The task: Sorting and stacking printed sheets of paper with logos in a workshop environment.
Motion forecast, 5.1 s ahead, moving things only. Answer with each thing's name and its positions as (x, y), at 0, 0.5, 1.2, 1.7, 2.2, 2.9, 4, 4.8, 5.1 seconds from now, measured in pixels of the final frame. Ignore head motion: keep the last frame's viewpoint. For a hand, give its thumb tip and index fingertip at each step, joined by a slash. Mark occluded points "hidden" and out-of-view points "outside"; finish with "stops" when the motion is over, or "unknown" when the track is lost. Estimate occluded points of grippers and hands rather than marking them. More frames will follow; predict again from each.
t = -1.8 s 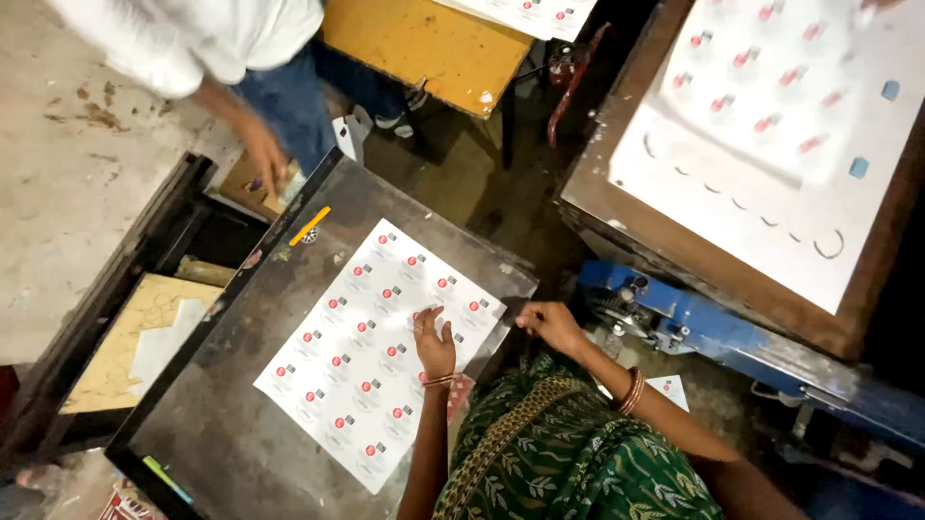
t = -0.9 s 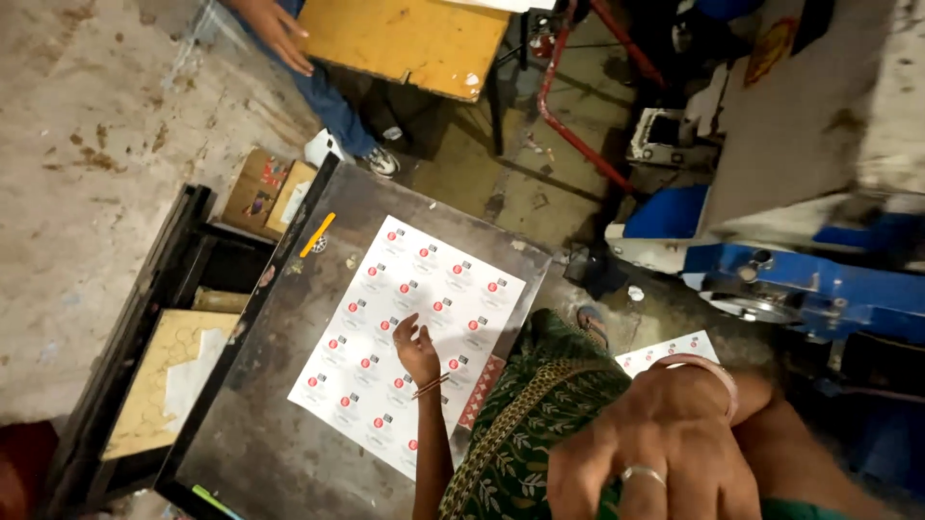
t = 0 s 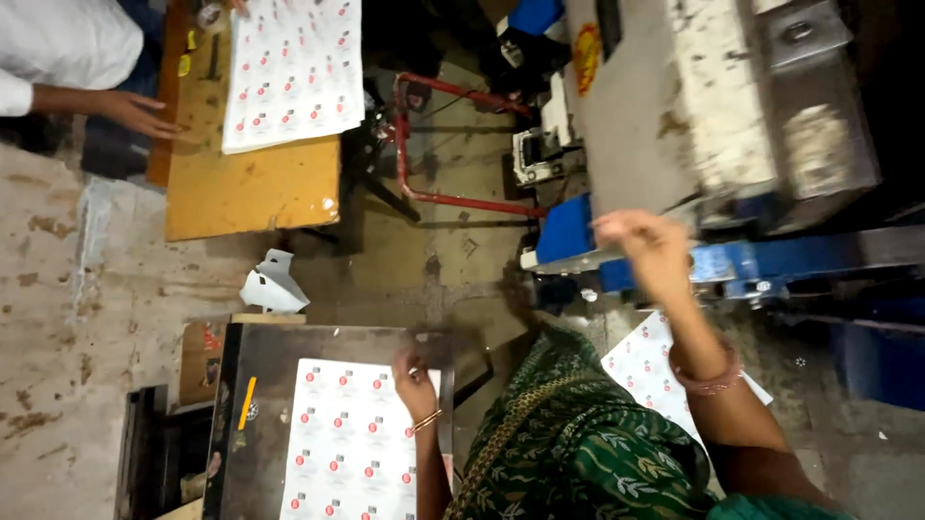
white sheet with red logos: hidden (654, 39) (336, 471) (357, 475) (336, 462) (336, 462) hidden hidden hidden
white sheet with red logos: hidden hidden hidden hidden hidden (689, 21) (351, 491) (349, 484) (352, 483)
left hand: (418, 364)/(413, 350) (421, 355)/(411, 344) outside outside (325, 469)/(304, 471) (390, 367)/(371, 352) outside outside outside
right hand: (610, 227)/(602, 226) (620, 105)/(628, 91) (407, 421)/(379, 407) (441, 383)/(409, 365) (446, 387)/(428, 366) (657, 86)/(720, 83) (414, 417)/(375, 392) (428, 399)/(395, 369) (426, 408)/(399, 370)

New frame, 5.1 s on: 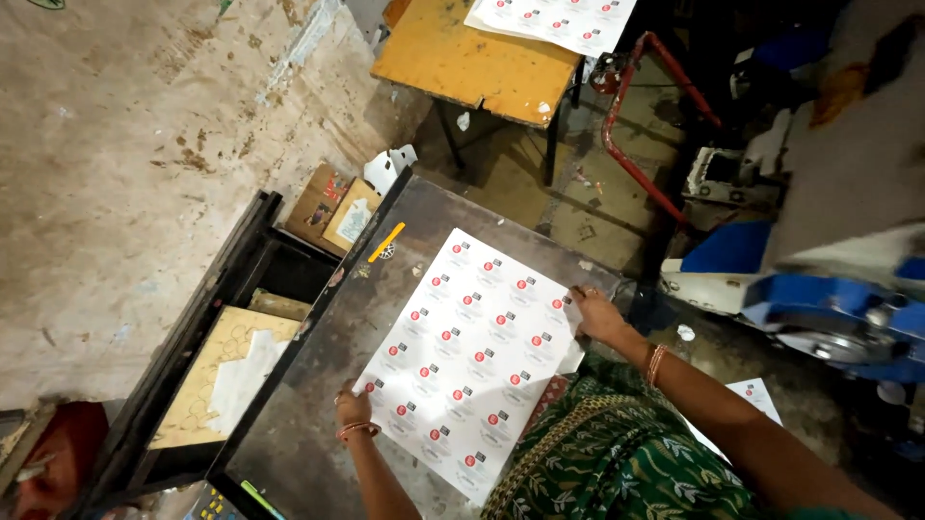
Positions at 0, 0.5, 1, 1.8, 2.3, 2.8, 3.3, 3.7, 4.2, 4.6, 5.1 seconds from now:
white sheet with red logos: (470, 361) (467, 359) (467, 357) (469, 355) (468, 355) (469, 358) (469, 358) (468, 357) (470, 357) (470, 355) (451, 344)
left hand: (367, 384)/(356, 375) (359, 387)/(351, 370) (364, 387)/(354, 373) (365, 384)/(353, 371) (364, 382)/(352, 371) (367, 383)/(353, 376) (365, 383)/(354, 377) (365, 384)/(354, 376) (368, 384)/(353, 377) (368, 386)/(350, 375) (490, 310)/(476, 296)
right hand: (579, 333)/(572, 288) (577, 318)/(569, 290) (575, 317)/(570, 292) (575, 313)/(570, 287) (574, 312)/(571, 287) (578, 315)/(572, 287) (573, 316)/(572, 289) (575, 315)/(571, 289) (576, 316)/(573, 288) (581, 311)/(577, 288) (492, 347)/(481, 325)

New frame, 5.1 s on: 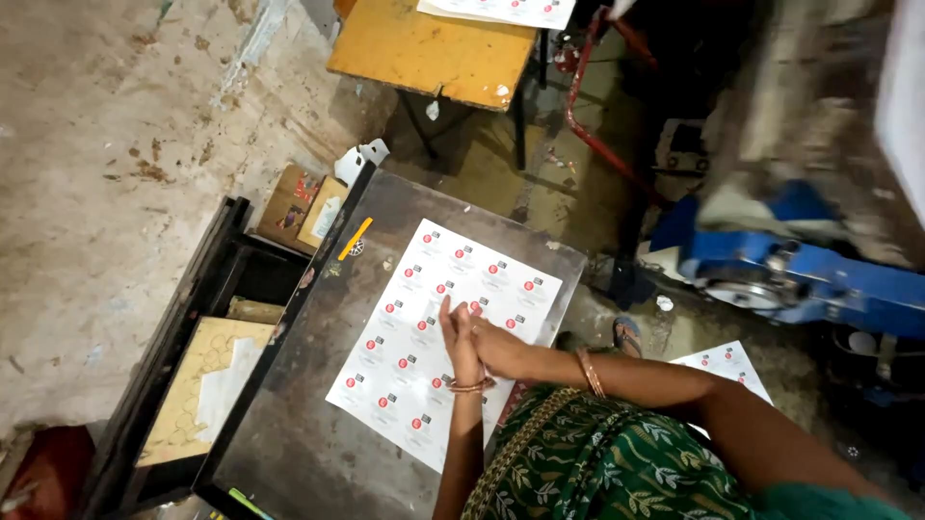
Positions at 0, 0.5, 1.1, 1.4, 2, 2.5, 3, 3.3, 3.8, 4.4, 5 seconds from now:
white sheet with red logos: hidden (779, 53) hidden hidden hidden (922, 94) (581, 182) (414, 328) (431, 337) (433, 325) (433, 325)
white sheet with red logos: hidden hidden hidden hidden hidden hidden (758, 75) hidden hidden hidden outside
left hand: (462, 309)/(448, 296) (424, 309)/(437, 308) (429, 308)/(435, 301) (475, 284)/(482, 279) (549, 257)/(550, 252) (550, 265)/(548, 260) (499, 273)/(497, 273) (370, 407)/(363, 409) (338, 379)/(309, 382) (430, 327)/(413, 316) (530, 272)/(520, 256)
right hand: (468, 347)/(454, 326) (462, 354)/(454, 346) (524, 313)/(523, 315) outside/(777, 390) (866, 224)/(875, 221) outside (560, 281)/(549, 266) (512, 311)/(492, 297) (542, 310)/(527, 268) (579, 294)/(575, 279) outside

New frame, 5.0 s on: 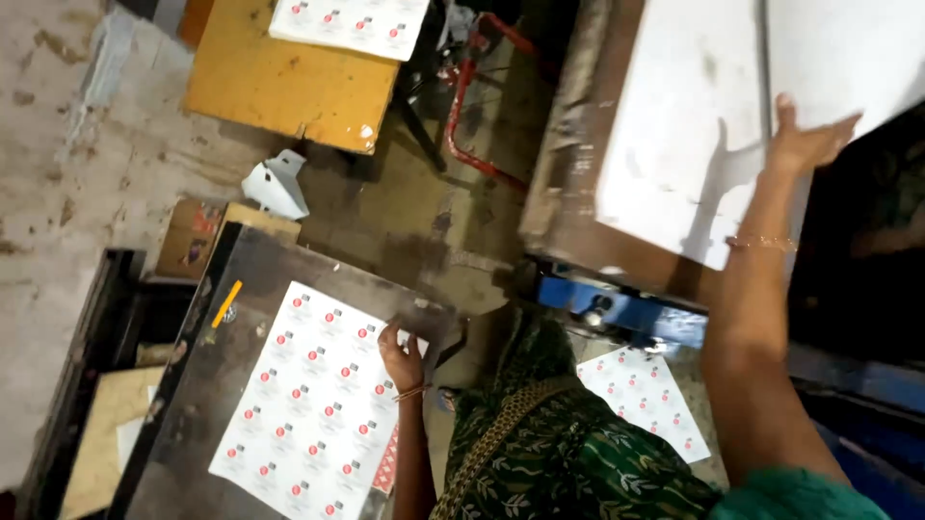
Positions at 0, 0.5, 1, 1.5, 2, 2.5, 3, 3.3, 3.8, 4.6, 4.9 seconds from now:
white sheet with red logos: (846, 65) (442, 204) (303, 424) (318, 420) (307, 423) (307, 423) (307, 423) hidden hidden hidden hidden
white sheet with red logos: hidden (614, 97) hidden hidden hidden (837, 67) (454, 251) (351, 397) (343, 422) (340, 416) (337, 411)
left hand: (409, 337)/(395, 323) (424, 330)/(407, 319) (299, 487)/(294, 494) (242, 456)/(239, 442) (356, 384)/(337, 374) (411, 331)/(395, 318) (403, 349)/(395, 345) (298, 466)/(293, 471) (247, 471)/(225, 470) (248, 461)/(222, 460) (248, 460)/(223, 457)
right hand: (788, 112)/(863, 112) (452, 322)/(428, 310) (417, 408)/(391, 388) (445, 355)/(424, 328) (488, 330)/(482, 321) (769, 124)/(845, 131) (432, 371)/(410, 357) (416, 374)/(398, 357) (434, 377)/(405, 338) (434, 361)/(418, 332) (433, 348)/(418, 321)

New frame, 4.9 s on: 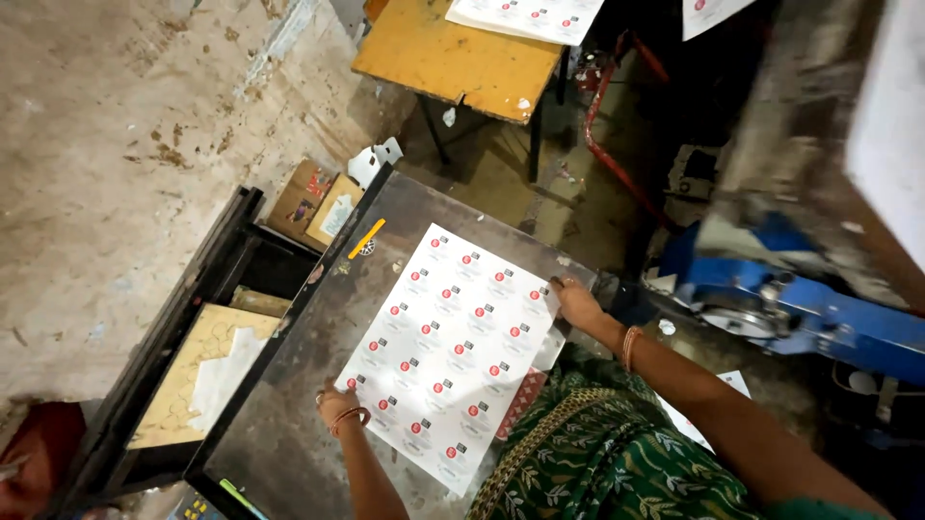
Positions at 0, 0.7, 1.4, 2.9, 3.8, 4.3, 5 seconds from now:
white sheet with red logos: hidden (848, 81) hidden (675, 168) (459, 361) (459, 326) (459, 326)
white sheet with red logos: hidden hidden hidden (857, 68) hidden hidden outside
left hand: (352, 385)/(330, 377) (355, 382)/(332, 373) (404, 326)/(391, 315) (548, 270)/(536, 263) (351, 394)/(338, 382) (416, 347)/(397, 337) (530, 282)/(521, 265)
right hand: (559, 309)/(550, 281) (568, 310)/(560, 282) (566, 273)/(566, 276) (610, 251)/(611, 234) (571, 315)/(554, 283) (587, 316)/(579, 295) (867, 141)/outside

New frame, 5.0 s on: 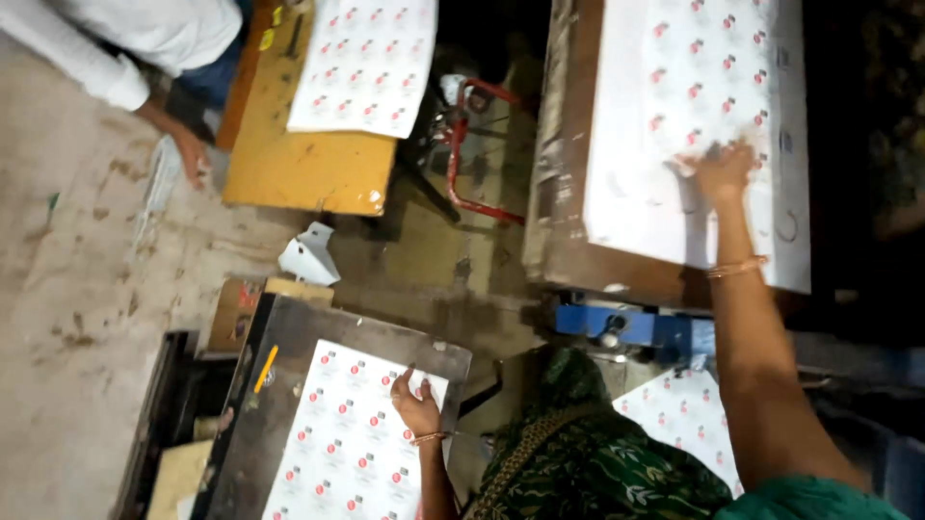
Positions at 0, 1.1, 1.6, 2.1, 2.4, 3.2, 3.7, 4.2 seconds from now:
white sheet with red logos: (708, 79) (358, 489) (373, 466) (373, 469) (350, 486) (374, 456) (373, 461) (364, 444)
right hand: (680, 151)/(741, 136) (450, 434)/(425, 396) (472, 389)/(446, 360) (463, 383)/(449, 361) (431, 407)/(408, 381) (462, 389)/(448, 363) (466, 391)/(451, 363) (538, 343)/(532, 341)

